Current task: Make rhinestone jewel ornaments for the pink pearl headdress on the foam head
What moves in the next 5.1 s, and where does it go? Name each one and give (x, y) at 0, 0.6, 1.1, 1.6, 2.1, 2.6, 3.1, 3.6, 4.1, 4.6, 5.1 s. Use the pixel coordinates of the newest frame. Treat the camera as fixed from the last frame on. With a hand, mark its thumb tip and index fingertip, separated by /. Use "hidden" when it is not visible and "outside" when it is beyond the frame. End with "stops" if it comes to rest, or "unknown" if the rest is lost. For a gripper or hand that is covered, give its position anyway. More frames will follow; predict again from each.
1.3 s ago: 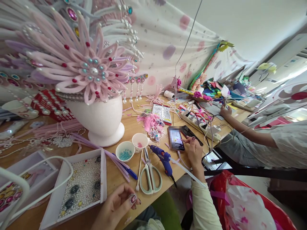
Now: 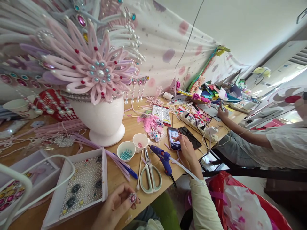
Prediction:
right hand: (181, 136)/(175, 141) (180, 137)/(175, 142) (185, 133)/(180, 134) (194, 145)/(185, 147) (195, 146)/(186, 147) (192, 140)/(184, 140) (183, 135)/(177, 135) (186, 136)/(181, 135) (182, 140)/(176, 142) unknown

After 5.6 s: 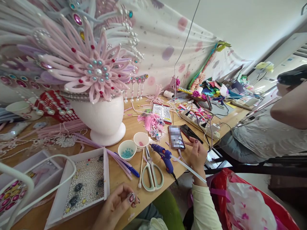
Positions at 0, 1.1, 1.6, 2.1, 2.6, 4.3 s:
blue rhinestone jewel ornament: (132, 197) (133, 197) (133, 196) (131, 194) (133, 195) (132, 210)
left hand: (133, 193)/(134, 198) (133, 193)/(133, 199) (134, 193)/(133, 199) (131, 191)/(134, 194) (132, 192)/(134, 196) (131, 210)/(130, 204)
right hand: (195, 141)/(189, 138) (197, 145)/(186, 146) (192, 141)/(184, 140) (192, 141)/(183, 141) (187, 136)/(181, 135) unknown

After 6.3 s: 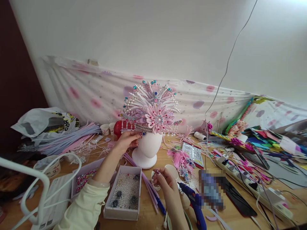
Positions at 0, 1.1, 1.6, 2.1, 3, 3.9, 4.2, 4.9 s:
blue rhinestone jewel ornament: (143, 134) hidden (141, 215) (143, 209) (141, 199) (144, 206) (144, 203) (140, 199)
right hand: (158, 171)/(154, 173) (160, 188)/(157, 188) (142, 212)/(141, 224) (144, 208)/(144, 224) (144, 206)/(144, 196) (147, 207)/(148, 203) (146, 205)/(144, 204) (143, 208)/(143, 194)

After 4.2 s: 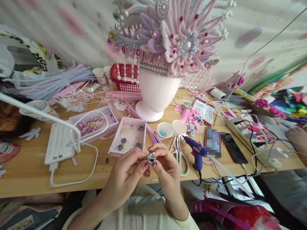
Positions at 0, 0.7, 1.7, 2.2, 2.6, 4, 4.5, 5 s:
blue rhinestone jewel ornament: (151, 157) (146, 153) (147, 150) (149, 148) (141, 147) (159, 144) (154, 144) (154, 144)
blue hot glue gun: (197, 150) (197, 150) (197, 150) (197, 150) (197, 150) hidden (193, 176) (193, 177)
left hand: (149, 158)/(153, 166) (146, 157)/(144, 146) (146, 151)/(147, 148) (148, 148)/(147, 150) (141, 149)/(142, 150) (151, 149)/(157, 147) (146, 151)/(151, 146) (148, 148)/(151, 145)
right hand: (154, 160)/(151, 158) (149, 161)/(151, 150) (153, 153)/(152, 145) (154, 144)/(151, 149) (144, 151)/(141, 146) unknown

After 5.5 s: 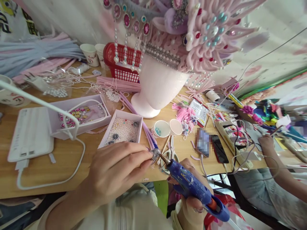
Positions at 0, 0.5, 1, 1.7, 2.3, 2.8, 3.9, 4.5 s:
blue rhinestone jewel ornament: (155, 154) (156, 158) (144, 151) (147, 162) (124, 166) (110, 198) (116, 194) (116, 192)
blue hot glue gun: (191, 184) (190, 188) (206, 164) (193, 150) stops
thin wooden stick with white tip: (165, 146) (165, 146) (165, 146) (165, 146) (165, 146) (165, 146) (162, 153) (162, 156)
pale green scissors: (171, 152) (171, 152) (171, 152) (171, 152) (171, 152) (171, 152) (170, 158) (172, 172)
left hand: (147, 155)/(151, 155) (147, 157)/(152, 160) (138, 153)/(141, 152) (144, 163)/(142, 160) (126, 168)/(123, 160) (109, 214)/(107, 191) (110, 200)/(113, 194) (111, 200)/(112, 191)
right hand: (196, 209)/(173, 185) outside/(171, 188) (202, 160)/(196, 162) (189, 200)/(195, 194) (214, 199)/(226, 213) outside (160, 175)/(158, 174) (157, 182)/(158, 177)

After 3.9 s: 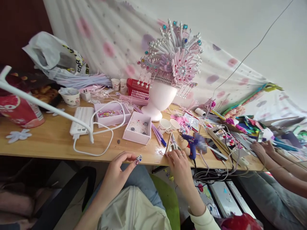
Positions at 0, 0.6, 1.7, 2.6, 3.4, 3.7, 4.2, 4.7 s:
blue rhinestone jewel ornament: (139, 158) (138, 159) (149, 160) (154, 158) (152, 152) stops
thin wooden stick with white tip: (168, 144) (168, 145) (162, 159) (158, 161) (154, 155) stops
pale green scissors: (174, 144) (178, 150) stops
left hand: (137, 159)/(137, 160) (135, 162)/(134, 161) (147, 163)/(146, 162) (150, 159)/(151, 159) (148, 153)/(149, 153) stops
right hand: (168, 154)/(166, 156) (167, 158)/(167, 157) (177, 170)/(174, 171) (177, 176)/(172, 173) (165, 174)/(161, 170) (164, 173)/(161, 169) (162, 173)/(158, 168) (164, 176)/(156, 170)

